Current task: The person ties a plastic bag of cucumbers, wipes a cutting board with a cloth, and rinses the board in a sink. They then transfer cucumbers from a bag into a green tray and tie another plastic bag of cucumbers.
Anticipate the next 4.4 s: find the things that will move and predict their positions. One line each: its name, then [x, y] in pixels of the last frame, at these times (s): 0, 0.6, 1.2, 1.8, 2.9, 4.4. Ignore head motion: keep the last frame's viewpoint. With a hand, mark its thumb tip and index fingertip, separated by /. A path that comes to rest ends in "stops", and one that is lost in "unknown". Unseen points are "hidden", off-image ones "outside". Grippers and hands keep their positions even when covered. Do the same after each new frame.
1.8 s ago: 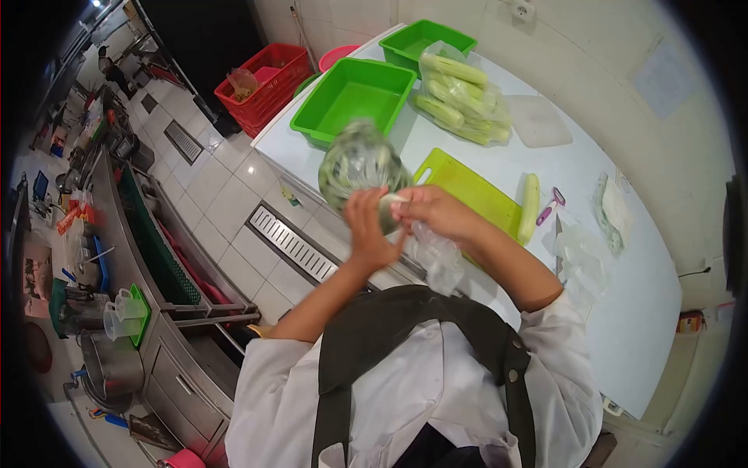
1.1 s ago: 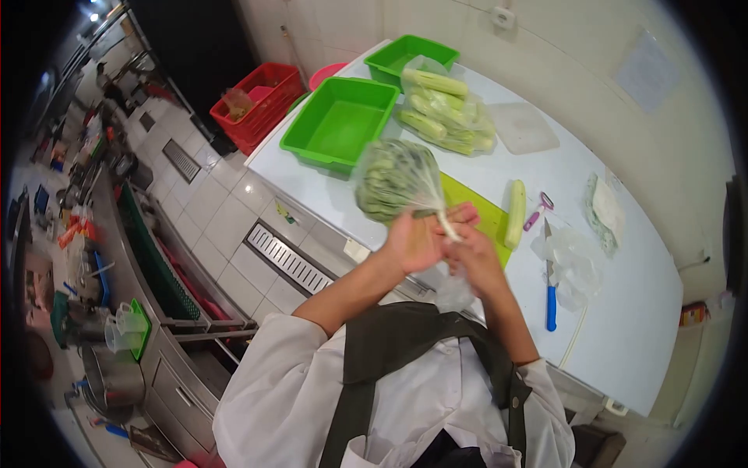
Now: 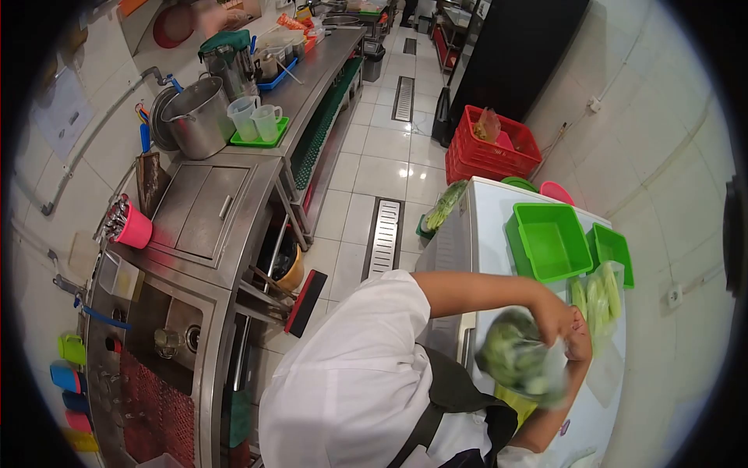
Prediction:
clear bag of green peels: [518, 355] [490, 363] [513, 357] [516, 355] [503, 348] [458, 141]
left hand: [540, 348]/[538, 341] [526, 352]/[549, 349] [541, 357]/[555, 354] [525, 347]/[552, 333] [532, 348]/[535, 349] [461, 42]/[463, 37]
right hand: [562, 327]/[564, 317] [531, 351]/[531, 351] [538, 366]/[539, 363] [532, 358]/[540, 351] [527, 347]/[530, 358] [457, 142]/[457, 140]

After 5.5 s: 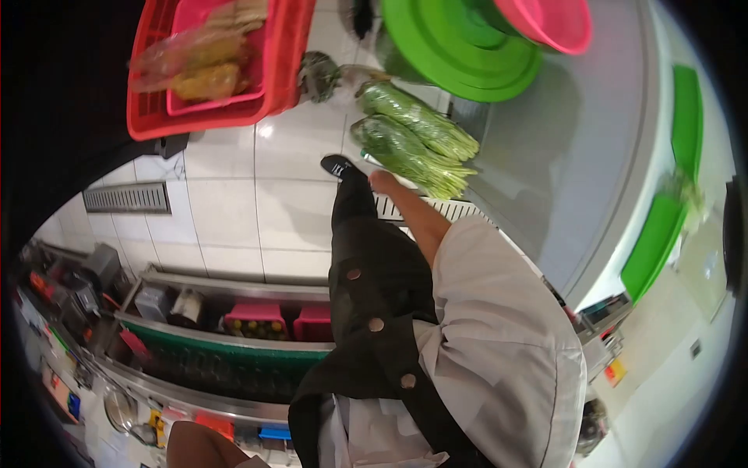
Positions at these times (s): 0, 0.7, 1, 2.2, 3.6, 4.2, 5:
lime green cutting board: [651, 249] [651, 249] [651, 249] [648, 251] [648, 250] [639, 271] [639, 303]
blue-handled knife: [661, 248] [661, 248] [661, 248] [661, 248] [667, 236] [653, 259] [635, 324]
left hand: [151, 351]/[133, 344] outside [625, 437]/[636, 438] [644, 258]/[647, 253] [641, 266]/[642, 262] [631, 297]/[617, 300] [639, 320]/[645, 305]
right hand: [372, 187]/[372, 186] [489, 308]/[486, 298] [550, 305]/[548, 296] [653, 287]/[659, 287] [661, 256]/[661, 252] [648, 276]/[647, 273] [623, 341]/[625, 338]

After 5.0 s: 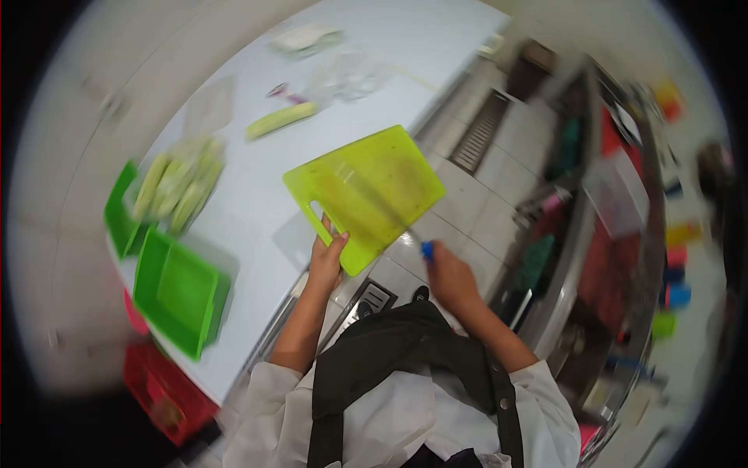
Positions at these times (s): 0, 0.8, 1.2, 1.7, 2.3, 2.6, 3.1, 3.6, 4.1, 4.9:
lime green cutting board: [365, 197] [602, 313] [582, 290] [467, 219] [295, 244] [350, 191] [503, 159] [513, 159] [502, 171] [500, 153]
blue-handled knife: [395, 218] [593, 363] [555, 393] [584, 381] [337, 154] [326, 127] stops
reddish-brown cloth: hidden hidden hidden hidden hidden [549, 224] [549, 224] [549, 224] [551, 218] [521, 145]
left hand: [345, 236]/[332, 208] [603, 313]/[608, 286] [585, 300]/[586, 274] [440, 255]/[428, 223] [265, 304]/[259, 286] [312, 229]/[288, 228] [501, 143]/[480, 136] [517, 147]/[501, 136] [502, 158]/[485, 149] [501, 153]/[491, 144]
right hand: [428, 262]/[432, 246] [581, 366]/[582, 367] [551, 397]/[542, 400] [571, 393]/[567, 395] [364, 166]/[363, 160] [417, 138]/[420, 126] [539, 257]/[547, 263] [536, 262]/[547, 269] [552, 228]/[553, 234] [524, 151]/[519, 147]

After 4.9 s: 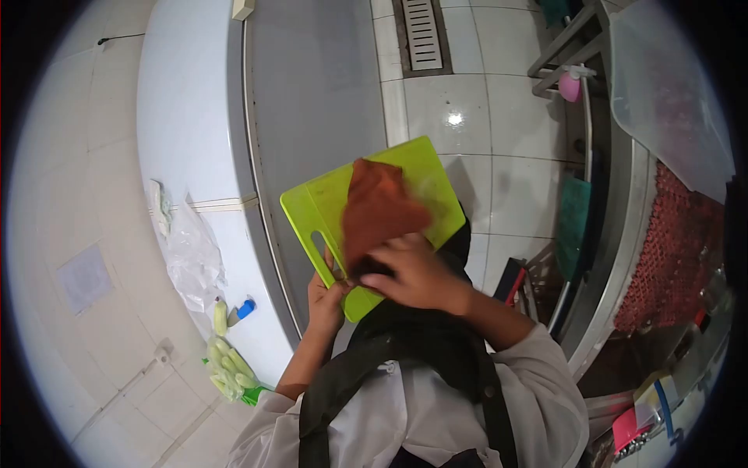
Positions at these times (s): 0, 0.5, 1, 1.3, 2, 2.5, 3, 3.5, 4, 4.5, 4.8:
lime green cutting board: [372, 222] [319, 239] [299, 258] [305, 228] outside [311, 462] [291, 453] [278, 426] [274, 363] stops
reddish-brown cloth: [380, 213] [406, 161] [423, 112] [354, 227] [274, 371] [275, 387] [289, 392] [308, 339] [468, 303] [465, 282] [506, 229]
left hand: [348, 286]/[338, 248] [317, 323]/[316, 301] [275, 339]/[263, 298] [249, 331]/[242, 290] outside outside outside [297, 453]/[292, 441] [282, 389]/[282, 389] [454, 278]/[468, 235] [479, 243]/[519, 218]
right hand: [368, 281]/[367, 248] [408, 158]/[404, 148] [428, 115]/[416, 112] [437, 162]/[424, 167] [267, 386]/[258, 368] [286, 399]/[282, 399] [304, 404]/[293, 402] [304, 349]/[309, 336] [472, 301]/[470, 291] [474, 287]/[461, 274] [506, 244]/[507, 230]

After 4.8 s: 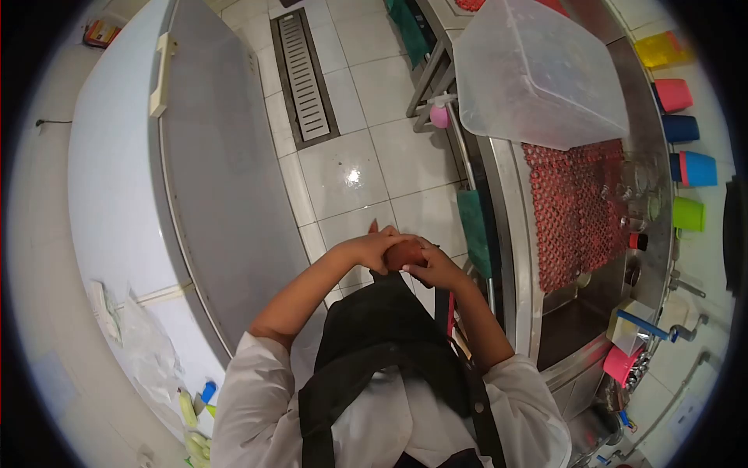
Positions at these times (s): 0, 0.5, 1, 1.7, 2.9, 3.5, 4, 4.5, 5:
reddish-brown cloth: [403, 253] [449, 163] [450, 147] hidden hidden hidden hidden hidden hidden
peeled cucumber: [187, 408] [187, 408] [187, 408] [187, 408] [142, 396] [212, 459] [216, 462] [216, 439] [216, 452]
thin translucent plastic bag: [152, 357] [152, 357] [152, 357] [152, 357] [138, 381] [205, 463] [221, 457] [215, 424] [211, 450]
left hand: [386, 272]/[413, 240] [453, 121]/[460, 113] [377, 255]/[369, 252] outside/[313, 459] [138, 419]/[135, 415] outside outside [226, 457]/[217, 453] outside
right hand: [404, 264]/[404, 253] [469, 183]/[479, 181] [459, 171]/[474, 166] [204, 433]/[196, 431] [148, 397]/[133, 397] [213, 460]/[213, 458] [213, 458]/[206, 452] [208, 428]/[203, 429] outside

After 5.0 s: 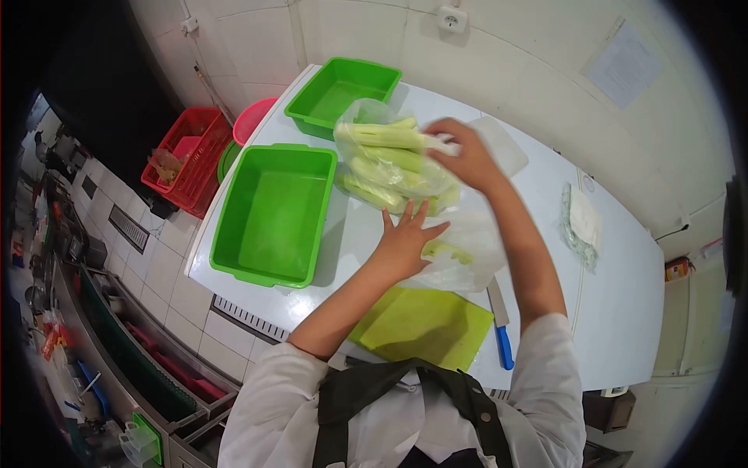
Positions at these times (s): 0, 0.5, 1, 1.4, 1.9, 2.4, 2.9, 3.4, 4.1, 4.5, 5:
peeled cucumber: [389, 137] [417, 143] [450, 132] [492, 143] [559, 239] [564, 275] [569, 291] [574, 308] [585, 324] [581, 332] [561, 333]
clear bag of peeled cucumbers: [395, 164] [395, 164] [395, 164] [403, 162] [400, 166] [404, 168] [408, 166] [406, 167] [410, 169] stops
peeled cucumber: hidden hidden hidden hidden hidden hidden hidden hidden hidden [371, 237] [356, 209]
left hand: [423, 263]/[444, 225] [412, 263]/[417, 230] [403, 232]/[409, 219] [400, 140]/[391, 128] [392, 147]/[382, 128] [404, 160]/[402, 146] [417, 176]/[418, 158] [402, 163]/[413, 148] [400, 147]/[403, 124] [401, 197]/[416, 173] [364, 239]/[340, 220]
right hand: [432, 151]/[431, 134] [415, 130]/[417, 124] [432, 131]/[440, 102] [481, 151]/[491, 107] [548, 256]/[574, 208] [550, 297]/[582, 248] [556, 310]/[589, 265] [563, 325]/[596, 284] [578, 338]/[608, 302] [580, 346]/[608, 311] [567, 352]/[594, 310]

